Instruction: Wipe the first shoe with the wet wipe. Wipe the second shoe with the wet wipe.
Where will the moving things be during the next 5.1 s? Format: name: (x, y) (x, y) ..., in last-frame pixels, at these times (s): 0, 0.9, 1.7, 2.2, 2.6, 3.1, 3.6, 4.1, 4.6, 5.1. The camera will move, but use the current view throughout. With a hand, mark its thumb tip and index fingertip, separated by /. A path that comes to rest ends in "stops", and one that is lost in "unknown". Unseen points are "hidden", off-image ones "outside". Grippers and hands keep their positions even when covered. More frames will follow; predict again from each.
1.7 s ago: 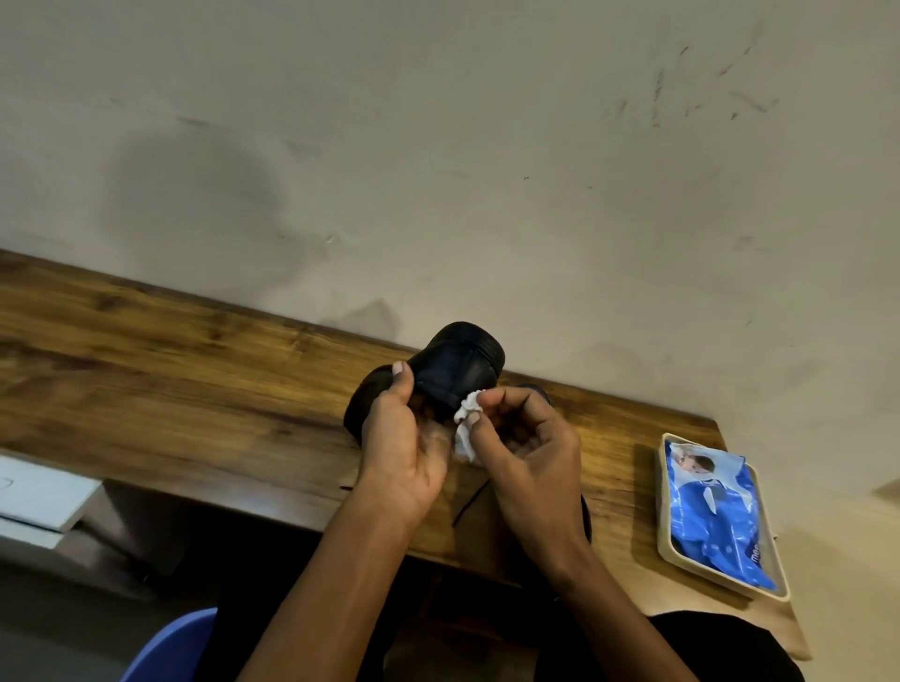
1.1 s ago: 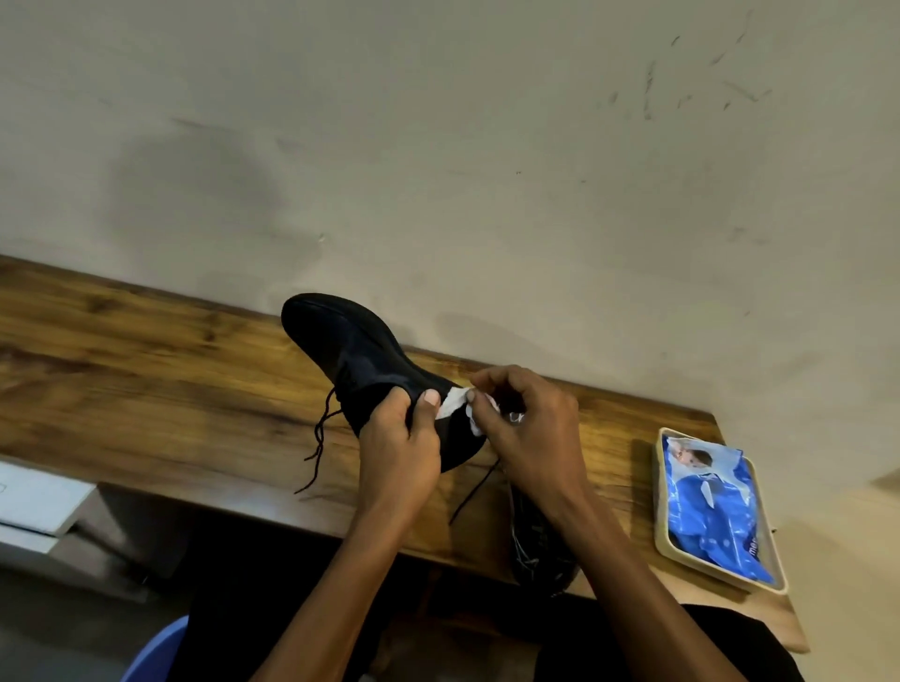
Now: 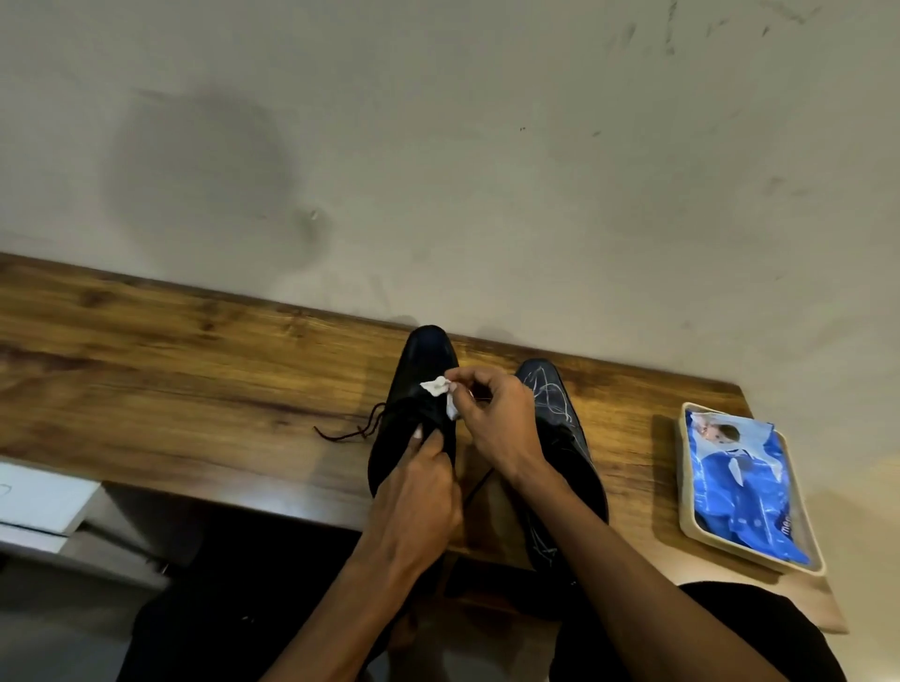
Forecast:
black dress shoe with white marks: (565, 457) (565, 457) (565, 457) (565, 457) (559, 454) (561, 450) (549, 419) (544, 420) (540, 423) (523, 416)
white wet wipe: (442, 392) (408, 404) (452, 407) (611, 422) (642, 417) (641, 414) (592, 380) (589, 342) (550, 404) (545, 386)
left hand: (452, 468)/(448, 471) (468, 490)/(459, 459) (462, 491)/(456, 477) (518, 440)/(493, 426) (629, 481)/(617, 490) (576, 411)/(615, 430) (587, 447)/(571, 414) (548, 393)/(558, 386) (515, 385)/(569, 391) (564, 396)/(559, 389)
right hand: (455, 384)/(447, 376) (434, 394)/(413, 392) (460, 399)/(443, 403) (620, 420)/(613, 400) (651, 414)/(651, 393) (651, 410)/(647, 389) (611, 394)/(600, 370) (609, 368)/(602, 341) (575, 424)/(555, 399) (569, 411)/(553, 383)

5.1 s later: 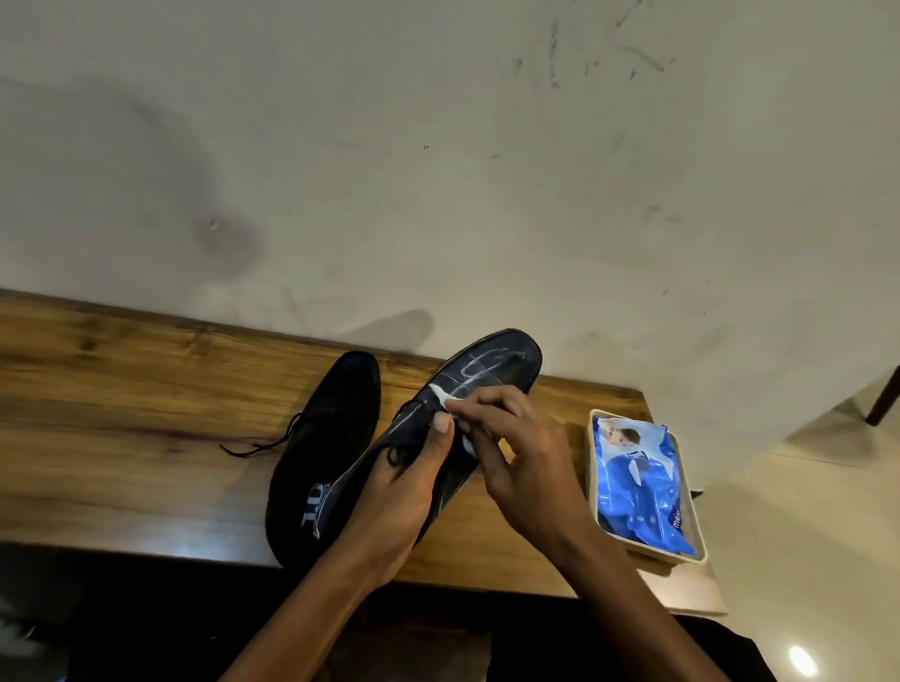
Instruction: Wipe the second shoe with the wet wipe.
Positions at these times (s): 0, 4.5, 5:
white wet wipe: (446, 402) (546, 363) (498, 356)
right hand: (470, 426)/(453, 398) (576, 371)/(555, 355) (528, 380)/(505, 355)

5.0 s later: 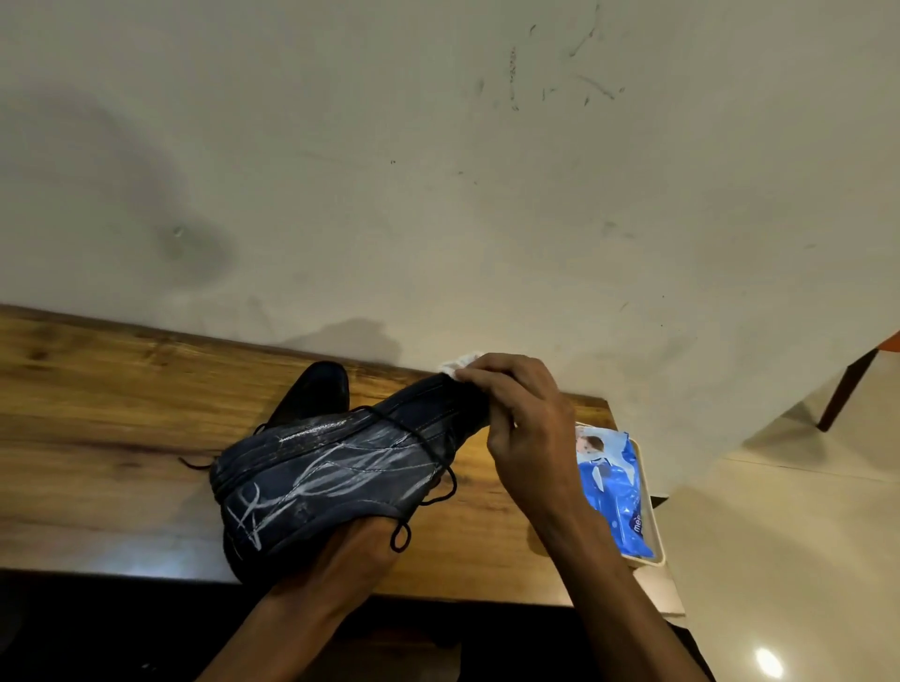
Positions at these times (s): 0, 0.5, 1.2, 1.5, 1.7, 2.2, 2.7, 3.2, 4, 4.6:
black dress shoe with white marks: hidden (351, 445) (356, 446) (367, 424) (369, 423) (363, 433) (360, 435) (353, 438) (384, 416) (412, 408)
white wet wipe: (461, 366) (520, 377) (519, 369) (513, 384) (525, 361) (501, 324) (466, 346) (434, 362) (427, 372) (460, 366)
right hand: (489, 390)/(468, 365) (535, 383)/(529, 353) (529, 378)/(530, 350) (517, 374)/(531, 341) (535, 362)/(543, 329) (532, 364)/(507, 333) (510, 374)/(485, 337) (478, 396)/(447, 353) (450, 414)/(435, 379) (481, 405)/(470, 371)

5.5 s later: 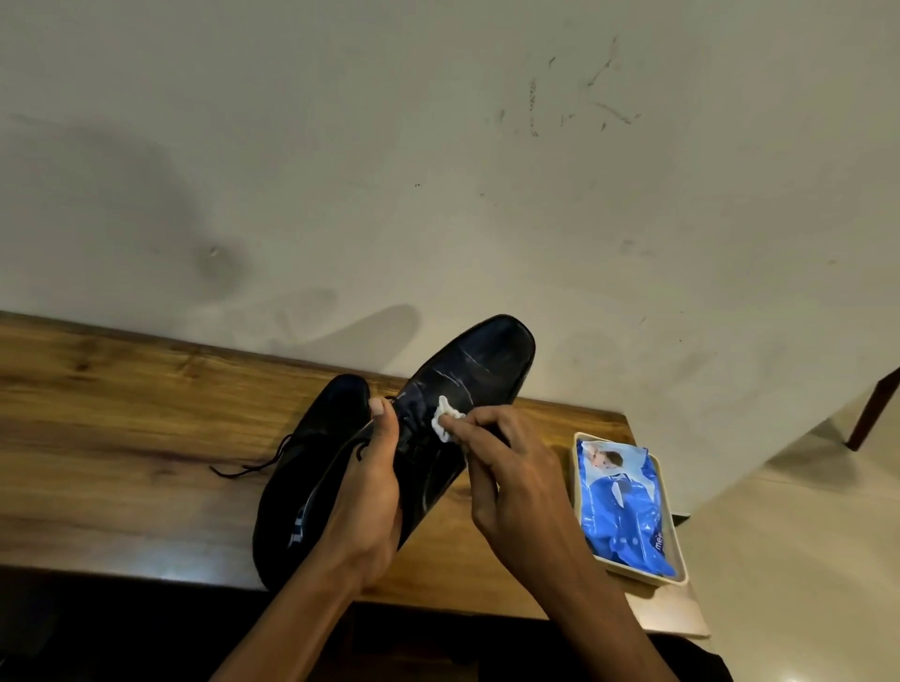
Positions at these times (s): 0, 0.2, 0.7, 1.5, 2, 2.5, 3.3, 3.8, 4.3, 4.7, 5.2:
black dress shoe with white marks: (423, 429) (435, 424) (420, 423) (422, 428) (419, 443) (426, 440) (402, 430) (412, 432) (430, 448) (428, 446) (436, 457)
white wet wipe: (446, 418) (483, 379) (435, 412) (404, 450) (427, 426) (435, 404) (415, 439) (403, 471) (468, 371) (469, 396) (497, 366)
left hand: (385, 398)/(448, 400) (385, 392)/(446, 391) (364, 387)/(434, 390) (363, 391)/(439, 402) (357, 393)/(433, 404) (371, 396)/(447, 403) (342, 375)/(417, 379) (366, 382)/(442, 407) (385, 388)/(450, 406) (383, 389)/(458, 407) (400, 400)/(456, 417)
right hand: (470, 449)/(449, 412) (505, 413)/(493, 376) (456, 453)/(440, 408) (422, 488)/(407, 449) (447, 466)/(432, 424) (458, 437)/(443, 400) (442, 477)/(423, 433) (430, 517)/(407, 471) (494, 410)/(482, 370) (484, 435)/(480, 393) (508, 406)/(505, 371)

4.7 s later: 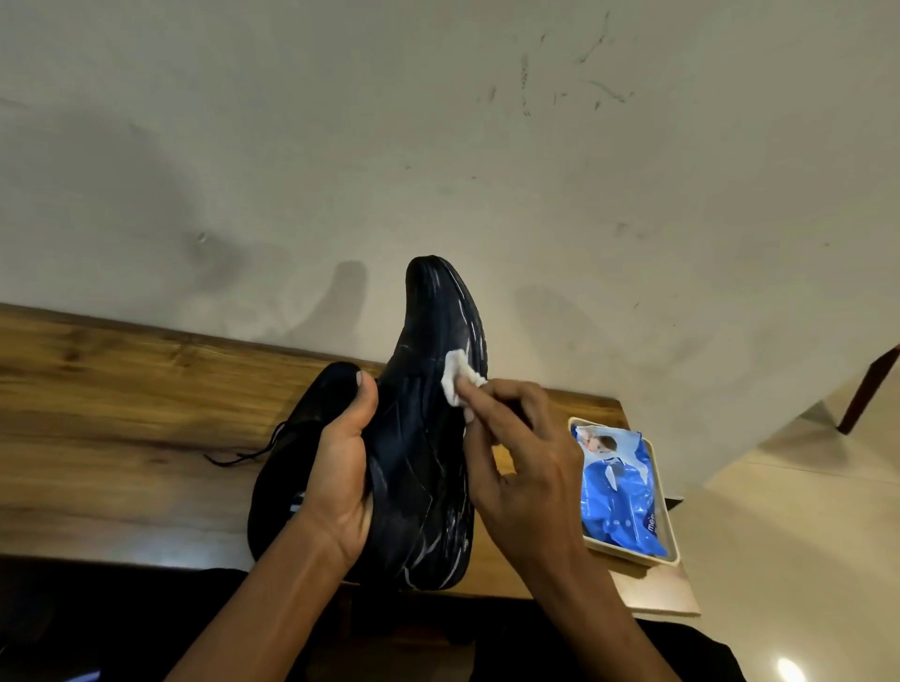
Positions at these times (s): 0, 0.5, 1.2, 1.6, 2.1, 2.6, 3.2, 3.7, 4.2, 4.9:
black dress shoe with white marks: (418, 426) (426, 437) (427, 447) (424, 447) (420, 442) (419, 436) (401, 446) (396, 427) (427, 444) (429, 456)
white wet wipe: (458, 375) (487, 346) (506, 316) (504, 360) (473, 373) (483, 361) (484, 360) (466, 415) (507, 367) (495, 366)
left hand: (372, 370)/(448, 387) (389, 381)/(446, 397) (402, 407)/(440, 415) (405, 412)/(431, 410) (417, 402)/(435, 393) (429, 436)/(442, 407) (450, 462)/(435, 443) (441, 458)/(424, 472) (425, 414)/(443, 399) (411, 407)/(439, 418)
right hand: (473, 414)/(469, 372) (498, 385)/(495, 350) (520, 341)/(515, 317) (512, 388)/(509, 360) (497, 407)/(480, 371) (497, 402)/(493, 363) (504, 392)/(492, 364) (482, 425)/(467, 413) (520, 385)/(515, 368) (512, 388)/(506, 367)

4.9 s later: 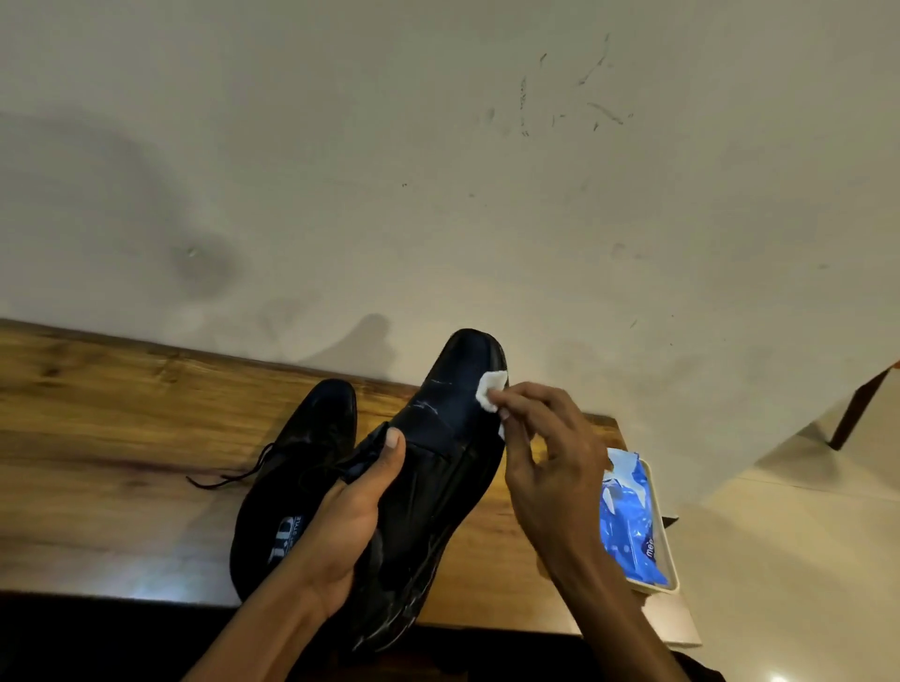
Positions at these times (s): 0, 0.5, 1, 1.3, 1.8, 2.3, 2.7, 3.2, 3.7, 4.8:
black dress shoe with white marks: (423, 485) (411, 487) (408, 478) (405, 471) (424, 460) (423, 452) (419, 439) (415, 439) (411, 430) (414, 457)
white wet wipe: (492, 389) (463, 396) (445, 392) (414, 459) (441, 410) (447, 387) (481, 413) (463, 397) (472, 403) (481, 398)
left hand: (405, 434)/(433, 443) (369, 413)/(429, 435) (354, 400)/(422, 418) (352, 395)/(427, 420) (399, 406)/(441, 423) (463, 438)/(464, 418) (451, 439)/(448, 410) (467, 453)/(453, 468) (450, 452)/(448, 444) (485, 480)/(443, 528)
right hand: (509, 413)/(503, 391) (484, 424)/(476, 399) (462, 416)/(451, 394) (439, 484)/(422, 457) (461, 444)/(454, 415) (479, 400)/(464, 383) (503, 434)/(486, 417) (484, 418)/(470, 396) (511, 439)/(476, 394) (496, 416)/(490, 386)

